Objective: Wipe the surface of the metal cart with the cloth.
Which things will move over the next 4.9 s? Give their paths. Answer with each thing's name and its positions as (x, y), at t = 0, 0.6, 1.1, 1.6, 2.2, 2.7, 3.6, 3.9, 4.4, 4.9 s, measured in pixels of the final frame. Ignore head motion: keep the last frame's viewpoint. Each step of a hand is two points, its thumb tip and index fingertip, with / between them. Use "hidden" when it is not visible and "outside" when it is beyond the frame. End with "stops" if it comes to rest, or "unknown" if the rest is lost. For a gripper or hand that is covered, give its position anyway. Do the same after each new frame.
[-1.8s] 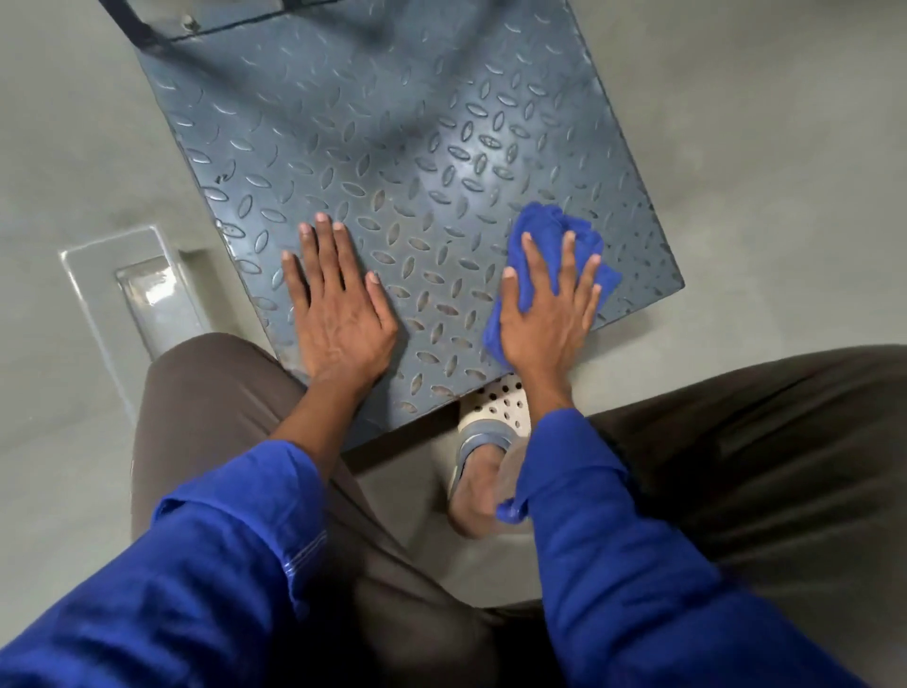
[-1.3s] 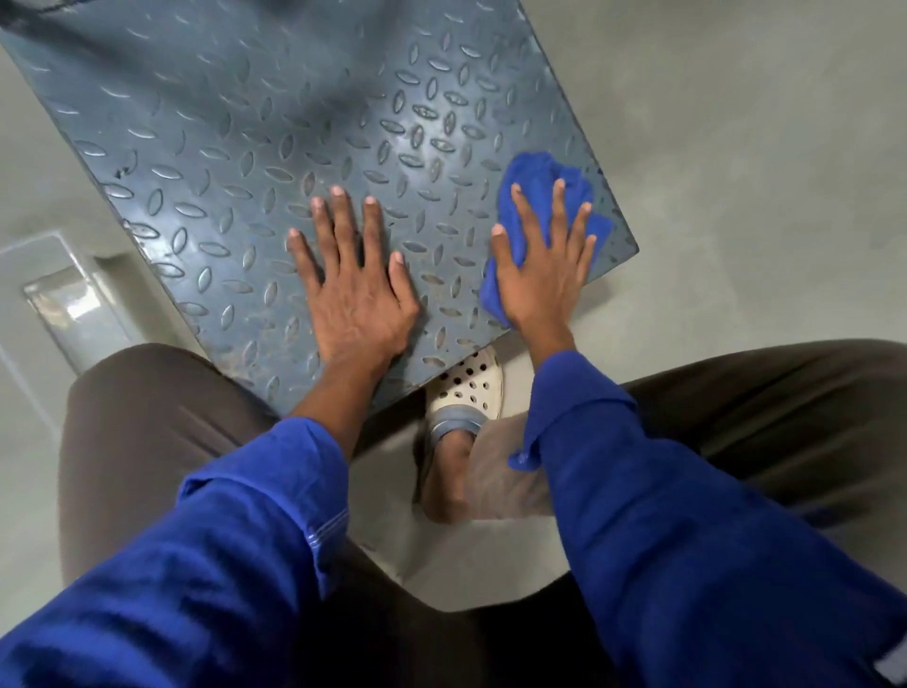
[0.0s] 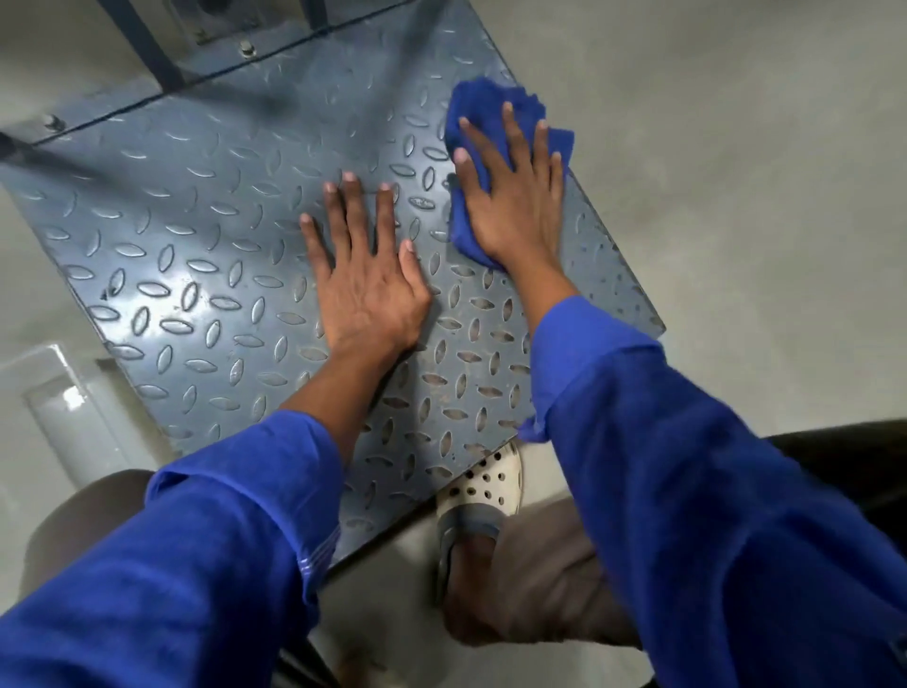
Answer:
blue cloth: (503, 163) (501, 146) (470, 87) (545, 246) (548, 346) (443, 410) (391, 394) (334, 447) (408, 428) (520, 361)
left hand: (404, 235)/(373, 177) (419, 173)/(406, 118) (425, 155)/(411, 101) (451, 213)/(441, 159) (442, 318)/(462, 265) (304, 351)/(322, 290) (206, 368)/(193, 304) (215, 360)/(195, 297) (325, 343)/(313, 275) (401, 336)/(401, 269)
right hand: (459, 151)/(473, 112) (464, 127)/(474, 97) (455, 65)/(460, 38) (513, 226)/(534, 190) (520, 328)/(548, 292) (401, 403)/(424, 354) (348, 388)/(384, 339) (281, 464)/(311, 398) (363, 428)/(404, 378) (480, 350)/(521, 313)

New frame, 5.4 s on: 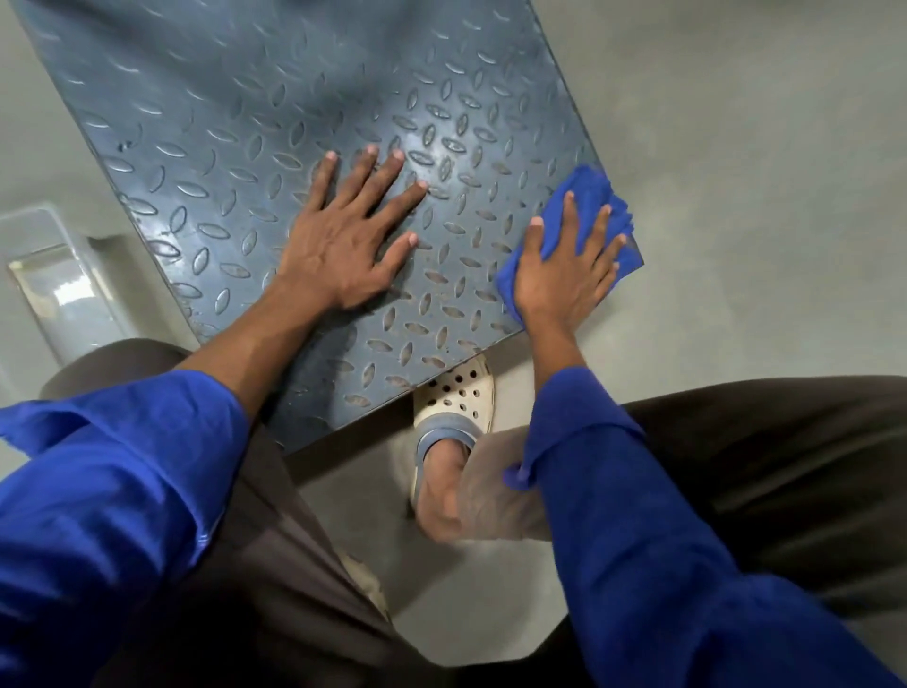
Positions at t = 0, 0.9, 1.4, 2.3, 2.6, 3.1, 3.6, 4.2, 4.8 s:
blue cloth: (568, 238) (480, 317) (534, 252) (453, 280) (445, 283) (278, 308) (302, 255) (420, 257) (560, 164)
left hand: (417, 223)/(420, 163) (413, 235)/(422, 184) (465, 176)/(471, 127) (344, 206)/(362, 152) (286, 207)/(292, 149) (189, 196)/(203, 142) (210, 194)/(207, 134) (362, 158)/(355, 95) (396, 165)/(390, 102)
right hand: (536, 220)/(574, 194) (443, 305)/(477, 272) (495, 240)/(524, 208) (407, 268)/(446, 230) (405, 279)/(460, 242) (219, 315)/(260, 246) (249, 266)/(283, 199) (383, 261)/(412, 205) (533, 148)/(574, 111)

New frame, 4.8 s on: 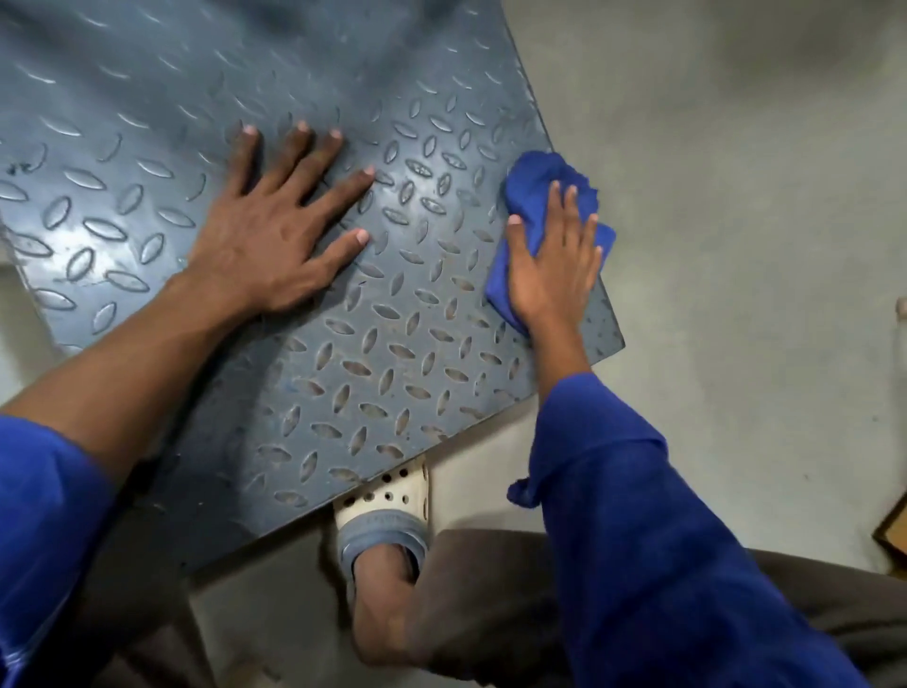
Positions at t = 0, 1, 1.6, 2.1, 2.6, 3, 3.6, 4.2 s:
blue cloth: (546, 234) (441, 148) (316, 255) (352, 198) (328, 197) (255, 207) (81, 373) (48, 169)
left hand: (366, 223)/(365, 152) (328, 219)/(340, 161) (208, 226)/(214, 154) (232, 244)/(197, 166) (237, 282)/(148, 224) (248, 399)/(144, 370) (243, 442)/(143, 427) (223, 404)/(104, 379)
right hand: (519, 216)/(563, 182) (403, 136)/(448, 96) (265, 254)/(307, 188) (345, 238)/(327, 162) (298, 227)/(288, 144) (211, 246)/(199, 147) (113, 417)/(1, 384) (4, 226)/outside

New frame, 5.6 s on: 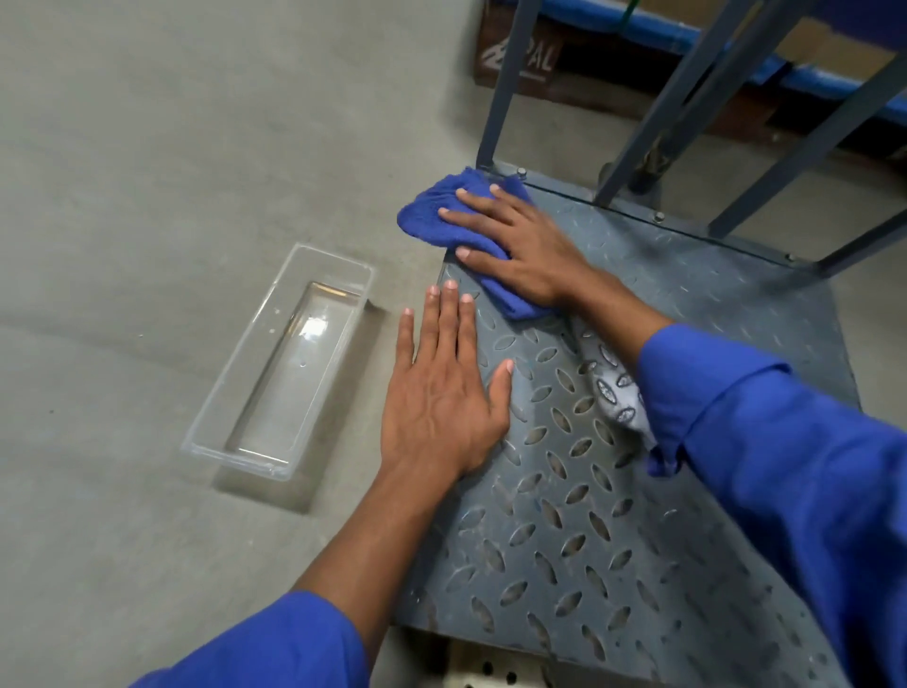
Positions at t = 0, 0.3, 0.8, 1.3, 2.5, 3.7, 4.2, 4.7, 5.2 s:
blue cloth: (475, 231) (459, 265) (470, 217) (449, 246) (401, 435) (502, 429) (369, 562) (367, 574) (343, 598)
left hand: (506, 350)/(458, 285) (536, 405)/(492, 337) (539, 421)/(499, 350) (544, 495)/(497, 419) (429, 671)/(423, 585) (423, 428)/(450, 372) (430, 420)/(476, 368) (425, 422)/(465, 365) (427, 437)/(455, 366)
right hand: (461, 249)/(449, 205) (431, 277)/(412, 259) (457, 216)/(441, 200) (415, 244)/(416, 230) (361, 440)/(357, 404) (496, 456)/(489, 392) (405, 603)/(361, 547) (368, 607)/(313, 576) (400, 636)/(317, 587)

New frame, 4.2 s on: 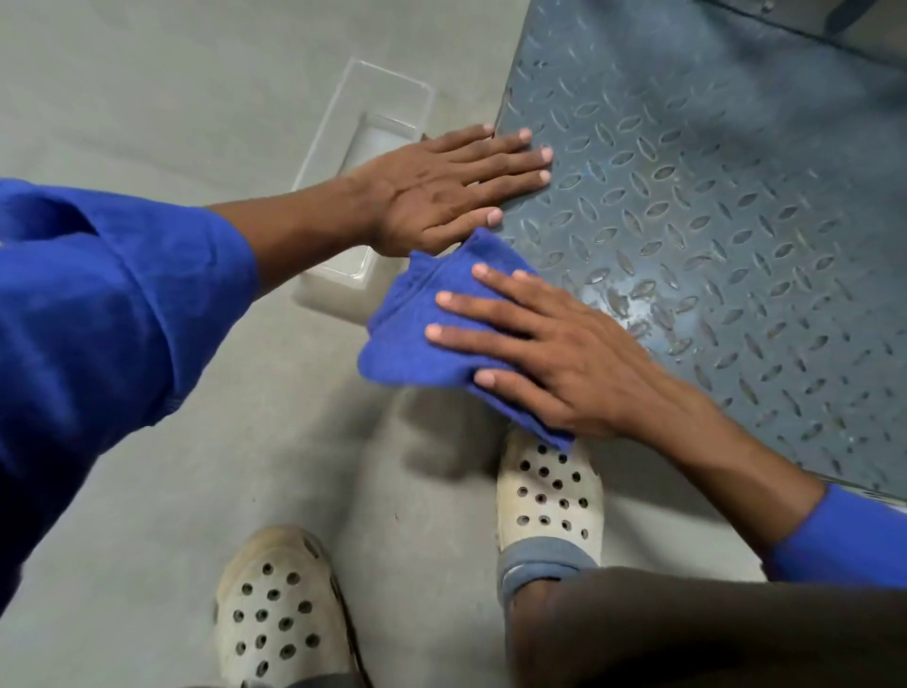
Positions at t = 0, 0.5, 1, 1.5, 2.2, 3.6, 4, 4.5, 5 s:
blue cloth: (451, 326) (445, 349) (430, 350) (594, 358) (734, 385) (855, 436) (842, 430) outside (902, 454)
left hand: (505, 208)/(551, 160) (502, 206)/(541, 155) (503, 220)/(531, 157) (528, 300)/(527, 222) (648, 336)/(637, 249) (773, 383)/(770, 304) (793, 392)/(802, 308) (794, 390)/(804, 308) (801, 388)/(804, 307)
right hand: (483, 359)/(442, 316) (447, 371)/(397, 350) (481, 378)/(406, 344) (556, 399)/(603, 344) (734, 391)/(749, 343) (853, 444)/(881, 402) (836, 430)/(869, 390) outside outside

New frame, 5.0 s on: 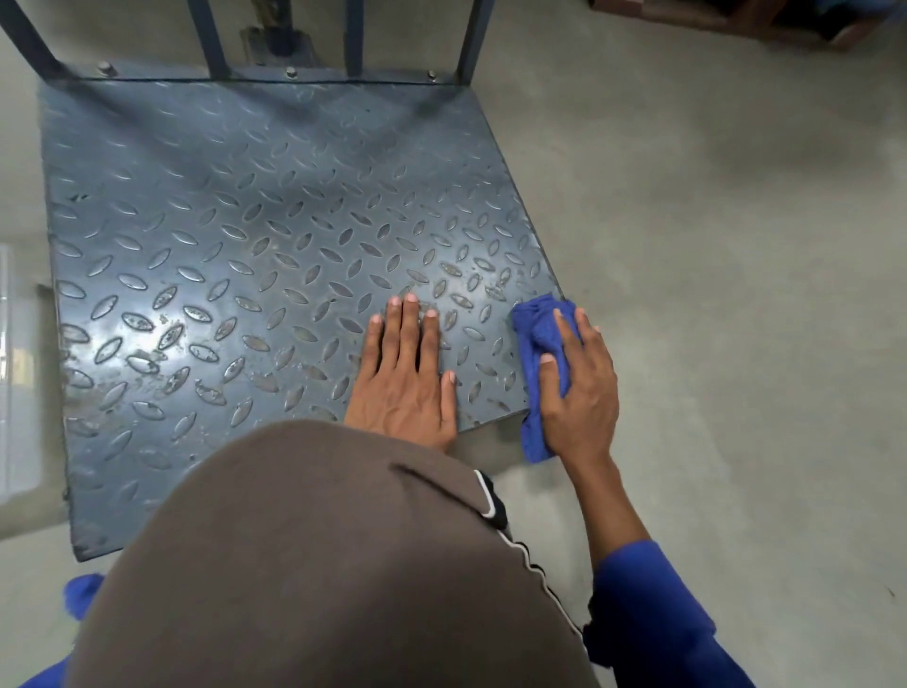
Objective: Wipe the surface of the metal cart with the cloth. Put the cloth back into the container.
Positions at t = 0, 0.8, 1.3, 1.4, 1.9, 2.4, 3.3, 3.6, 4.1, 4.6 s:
blue cloth: (546, 366) (549, 369) (532, 293) (533, 303) (491, 195) (463, 138) (386, 174) (275, 182) outside outside
left hand: (450, 364)/(423, 301) (457, 363)/(430, 301) (432, 239)/(415, 191) (433, 227)/(415, 180) (434, 185)/(419, 142) (432, 185)/(417, 141) (367, 239)/(369, 204) (218, 155)/(247, 163) outside outside
right hand: (552, 349)/(565, 310) (539, 329)/(582, 300) (513, 253)/(555, 237) (518, 260)/(562, 242) (476, 156)/(510, 147) (454, 102)/(482, 95) (368, 116)/(371, 139) (240, 116)/(250, 99) outside outside

